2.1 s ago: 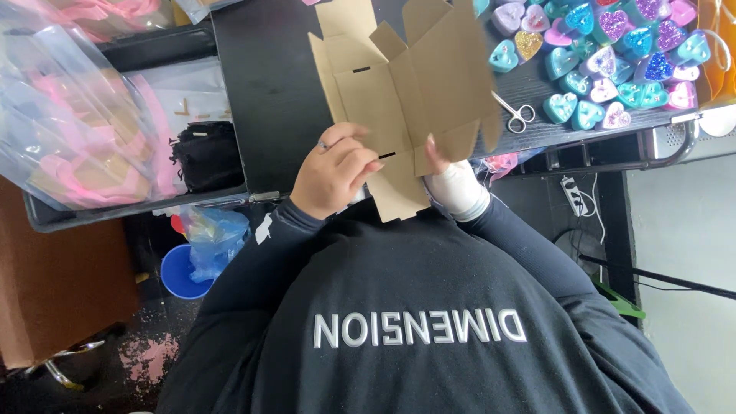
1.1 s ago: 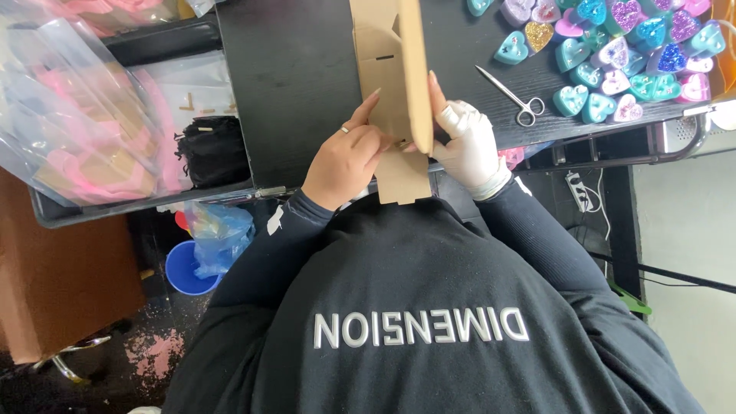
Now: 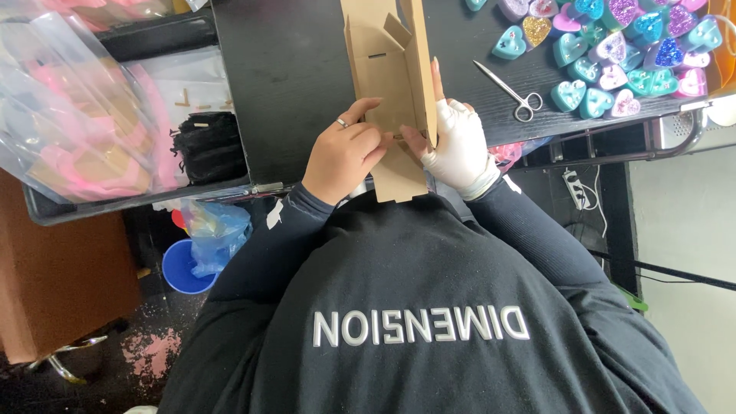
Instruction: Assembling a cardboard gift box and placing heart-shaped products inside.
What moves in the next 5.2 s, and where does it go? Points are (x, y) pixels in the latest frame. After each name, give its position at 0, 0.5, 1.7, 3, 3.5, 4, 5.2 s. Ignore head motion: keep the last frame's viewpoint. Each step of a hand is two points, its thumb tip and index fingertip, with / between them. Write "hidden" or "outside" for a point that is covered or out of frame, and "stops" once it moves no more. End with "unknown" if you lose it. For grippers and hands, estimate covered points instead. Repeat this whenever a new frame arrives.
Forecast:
brown cardboard gift box: (393, 92) (386, 91) (387, 91) (432, 70) (380, 104) (390, 130) (390, 145)
left hand: (387, 144)/(375, 145) (396, 173)/(384, 148) (382, 150)/(391, 134) (445, 161)/(415, 159) (422, 172)/(418, 132) (404, 117)/(378, 65) (409, 136)/(382, 77)
right hand: (406, 131)/(436, 64) (402, 128)/(450, 52) (431, 180)/(406, 111) (456, 100)/(437, 80) (416, 114)/(401, 81) (406, 107)/(393, 88) (401, 125)/(404, 106)

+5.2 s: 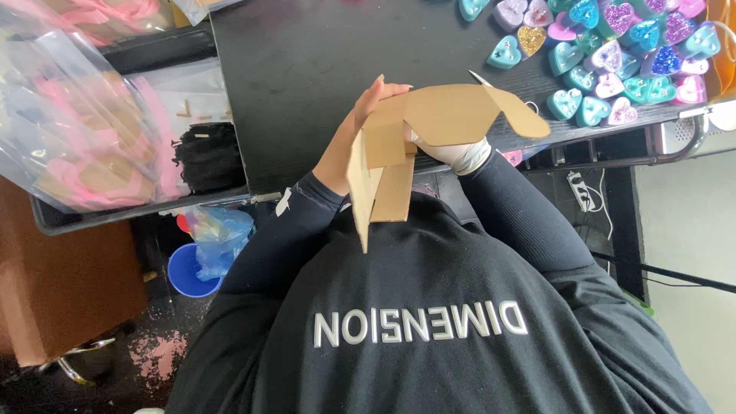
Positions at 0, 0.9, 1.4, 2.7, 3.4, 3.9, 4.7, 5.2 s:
brown cardboard gift box: (389, 147) (394, 150) (377, 136) (389, 157) (386, 152) (437, 146) (417, 123) (408, 122)
left hand: (407, 138)/(377, 81) (416, 149)/(382, 76) (359, 113)/(360, 70) (436, 159)/(430, 119) (432, 152)/(415, 102) (402, 207)/(370, 75) (403, 170)/(345, 61) (407, 163)/(355, 60)
right hand: (400, 126)/(403, 108) (399, 135)/(400, 113) (403, 128)/(386, 103) (409, 125)/(392, 109) (425, 136)/(400, 103) (447, 84)/(424, 75) (470, 174)/(432, 116) (417, 158)/(418, 131)

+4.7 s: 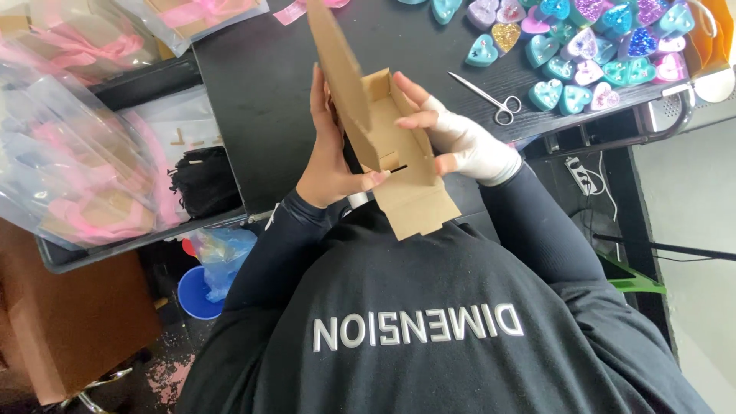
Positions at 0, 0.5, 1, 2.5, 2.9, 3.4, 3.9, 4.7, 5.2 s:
brown cardboard gift box: (389, 127) (381, 126) (373, 130) (369, 128) (379, 121) (388, 104) (362, 126) (372, 142) (364, 133)
left hand: (382, 173)/(314, 74) (385, 166)/(323, 72) (361, 173)/(319, 78) (309, 177)/(332, 81) (347, 183)/(362, 118) (366, 194)/(348, 94) (251, 94)/(286, 55) (331, 174)/(354, 75) (329, 170)/(356, 79)
right hand: (443, 171)/(402, 118) (395, 160)/(393, 134) (389, 188)/(398, 129) (390, 179)/(391, 166) (403, 169)/(400, 164) (392, 158)/(410, 124) (398, 161)/(404, 159) (404, 167)/(402, 130) (386, 161)/(436, 110)

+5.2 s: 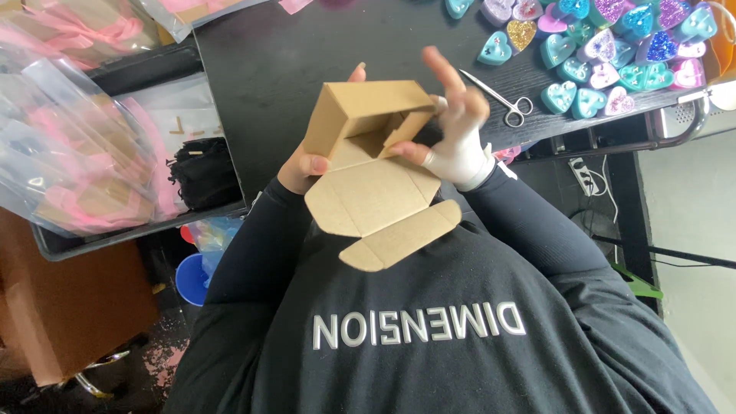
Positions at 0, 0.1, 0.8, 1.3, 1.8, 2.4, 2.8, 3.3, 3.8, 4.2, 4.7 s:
brown cardboard gift box: (368, 129) (368, 124) (377, 161) (375, 160) (370, 165) (364, 162) (362, 158) (362, 162) (358, 159) (368, 167) (363, 167)
left hand: (331, 167)/(361, 72) (327, 160)/(353, 68) (401, 151)/(372, 88) (394, 155)/(382, 105) (378, 146)/(383, 114) (374, 132)/(385, 109) (382, 154)/(378, 113) (388, 155)/(387, 118) (380, 154)/(381, 119) (390, 153)/(384, 118) (379, 148)/(380, 119)
right hand: (390, 159)/(444, 108) (397, 145)/(434, 61) (399, 151)/(398, 142) (392, 149)/(392, 138) (383, 146)/(389, 140) (375, 151)/(381, 137) (395, 159)/(368, 122) (394, 160)/(370, 109) (402, 150)/(371, 110) (408, 136)/(374, 111) (398, 178)/(370, 149)

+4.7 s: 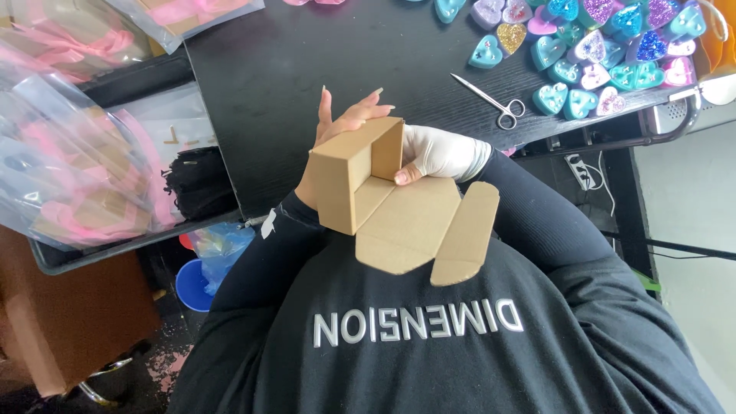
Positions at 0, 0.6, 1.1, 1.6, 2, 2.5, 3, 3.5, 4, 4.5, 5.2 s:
brown cardboard gift box: (359, 173) (359, 169) (406, 136) (393, 109) (418, 101) stops
bunch of white shredded paper: hidden hidden hidden hidden hidden hidden hidden (520, 145) (527, 149) (543, 140) (535, 163)
left hand: (374, 154)/(373, 125) (353, 152)/(334, 140) (395, 216)/(330, 141) (375, 126)/(334, 86) (361, 118)/(293, 85) (451, 196)/(440, 167) (453, 209)/(456, 192) (488, 142)/(492, 148) (502, 133)/(505, 125) (513, 132)/(512, 126) (376, 102)/(372, 68)
right hand: (394, 183)/(365, 154) (505, 73)/(425, 74) (478, 116)/(470, 91) (426, 75)/(419, 60) (592, 112)/(613, 110) (517, 162)/(520, 149) (487, 122)/(485, 116) (526, 131)/(530, 116) (570, 132)/(538, 126) (536, 151)/(526, 140) (527, 173)/(511, 164)

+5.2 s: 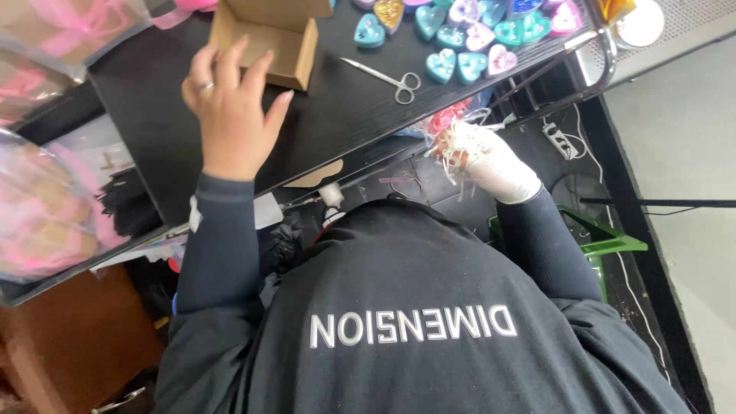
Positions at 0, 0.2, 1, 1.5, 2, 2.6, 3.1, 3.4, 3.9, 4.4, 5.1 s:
brown cardboard gift box: (267, 44) (279, 53) (353, 87) (363, 99) (357, 96) (365, 98) (362, 94) (363, 94) (364, 94) (360, 99) (358, 90)
bunch of white shredded paper: (458, 144) (424, 136) (312, 92) (321, 106) (324, 102) (328, 101) (329, 99) (326, 97) (330, 99) (323, 95) (326, 90)
left hand: (282, 99)/(268, 65) (289, 95)/(281, 91) (313, 141)/(306, 133) (296, 114)/(300, 112) (299, 110)/(305, 92) (329, 149)/(310, 127) (331, 143)/(315, 126) (327, 143)/(314, 108) (309, 142)/(276, 108) (314, 112)/(315, 112) (316, 110)/(305, 93)
right hand: (450, 154)/(438, 147) (409, 152)/(400, 143) (326, 112)/(312, 81) (331, 130)/(317, 96) (346, 161)/(334, 115) (363, 141)/(355, 119) (357, 140)/(356, 114) (355, 145)/(352, 111) (369, 121)/(398, 83) (345, 97)/(341, 91) (369, 114)/(377, 67)

